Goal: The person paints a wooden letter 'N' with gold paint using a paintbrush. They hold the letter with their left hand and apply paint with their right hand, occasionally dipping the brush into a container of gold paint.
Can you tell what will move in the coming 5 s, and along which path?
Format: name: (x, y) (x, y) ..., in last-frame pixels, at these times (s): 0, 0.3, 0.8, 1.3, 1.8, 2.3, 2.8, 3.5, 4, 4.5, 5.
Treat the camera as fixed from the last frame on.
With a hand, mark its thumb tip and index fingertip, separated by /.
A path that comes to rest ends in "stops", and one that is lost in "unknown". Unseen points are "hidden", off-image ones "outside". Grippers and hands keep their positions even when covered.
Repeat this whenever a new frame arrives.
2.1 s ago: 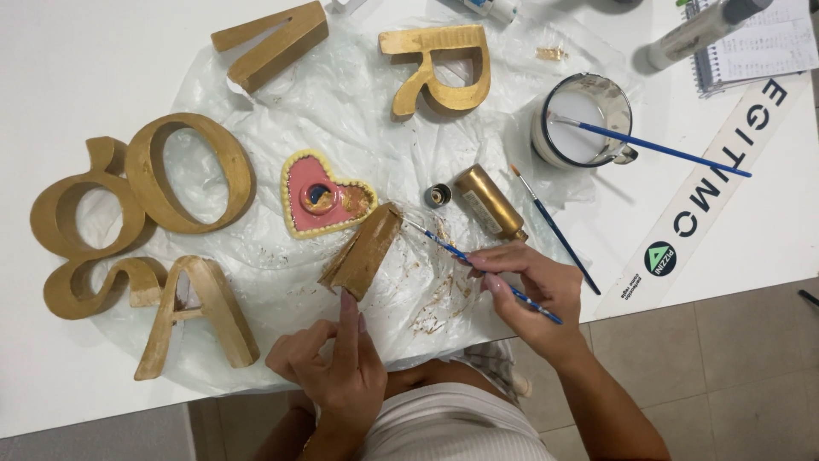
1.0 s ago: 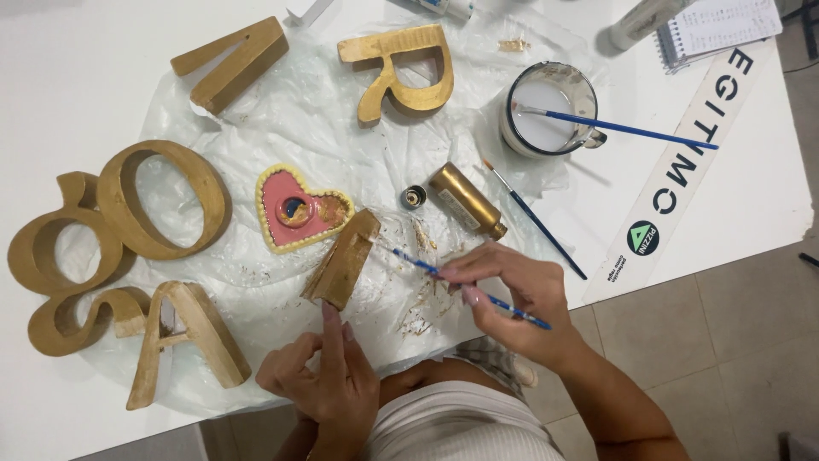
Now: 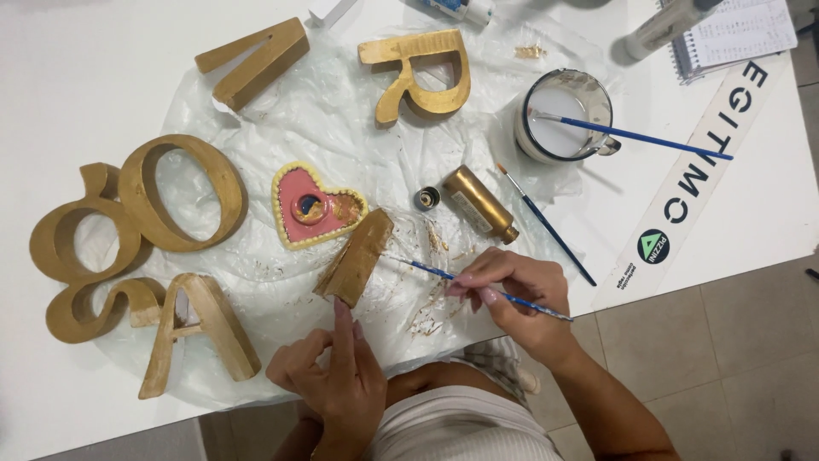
paint-stained blue paintbrush: (473, 284) (484, 272) (484, 263) (486, 255) (497, 266) (489, 283) (475, 275) (486, 303) (487, 296) (484, 277) (486, 268)
right hand: (481, 288)/(463, 279) (486, 275)/(466, 267) (486, 268)/(466, 260) (488, 258)/(469, 252) (496, 267)/(477, 259) (488, 282)/(467, 274) (478, 275)/(457, 266) (485, 299)/(463, 299) (493, 293)/(467, 294) (494, 277)/(469, 277) (494, 269)/(471, 269)

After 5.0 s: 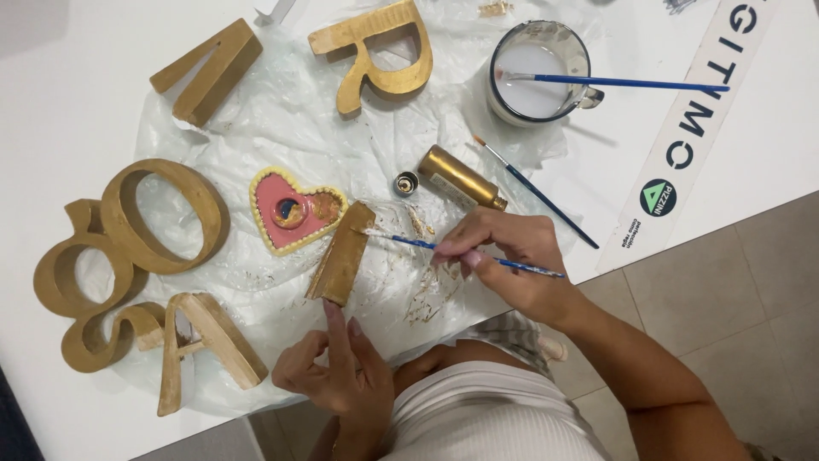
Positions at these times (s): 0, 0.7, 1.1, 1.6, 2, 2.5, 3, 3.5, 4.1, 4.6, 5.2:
paint-stained blue paintbrush: (461, 252) (483, 257) (455, 278) (454, 280) (459, 311) (457, 303) (459, 293) (464, 281) (460, 282) (460, 281) (462, 265)
right hand: (467, 252)/(447, 255) (484, 257)/(467, 254) (462, 288)/(451, 279) (458, 287)/(452, 280) (465, 316)/(462, 310) (465, 310)/(455, 303) (466, 299)/(448, 296) (469, 287)/(449, 283) (468, 280)/(448, 275) (469, 280)/(453, 275) (466, 269)/(447, 263)

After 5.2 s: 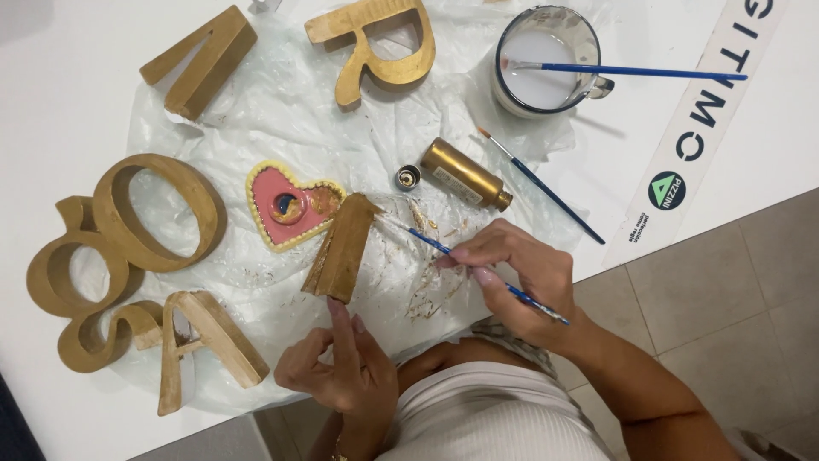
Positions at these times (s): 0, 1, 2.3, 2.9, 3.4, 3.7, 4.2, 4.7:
paint-stained blue paintbrush: (466, 262) (451, 266) (475, 280) (468, 295) (464, 304) (475, 309) (476, 325) (480, 279)
right hand: (470, 266)/(451, 260) (464, 268)/(448, 267) (481, 277)/(459, 275) (480, 292)/(454, 294) (477, 298)/(454, 304) (481, 302)/(460, 310) (483, 317)/(463, 327) (490, 281)/(463, 272)

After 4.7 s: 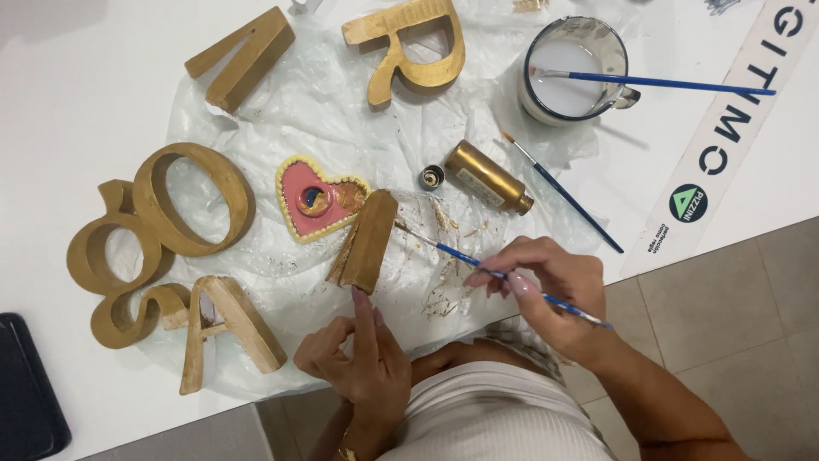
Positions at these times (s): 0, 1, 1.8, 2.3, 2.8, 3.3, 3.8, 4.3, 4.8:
gold wooden V-shaped letter: (366, 241) (367, 240) (364, 240) (372, 256) (370, 271) (368, 281) (359, 300) (264, 88) (265, 99)
paint-stained blue paintbrush: (502, 275) (503, 282) (497, 303) (484, 279) (479, 306) (579, 261) (607, 239) (674, 222) (711, 152)
left hand: (367, 309)/(355, 295) (366, 309)/(355, 294) (364, 309)/(354, 296) (360, 336)/(393, 319) (375, 351)/(387, 330) (394, 337)/(355, 341) (360, 351)/(333, 356) (261, 143)/(226, 116) (263, 163)/(175, 179)
right hand: (512, 277)/(485, 268) (502, 286)/(477, 281) (505, 295)/(477, 293) (491, 280)/(473, 268) (479, 302)/(473, 295) (602, 268)/(583, 256) (636, 251)/(615, 242) (699, 239)/(698, 225) (737, 147)/(721, 145)

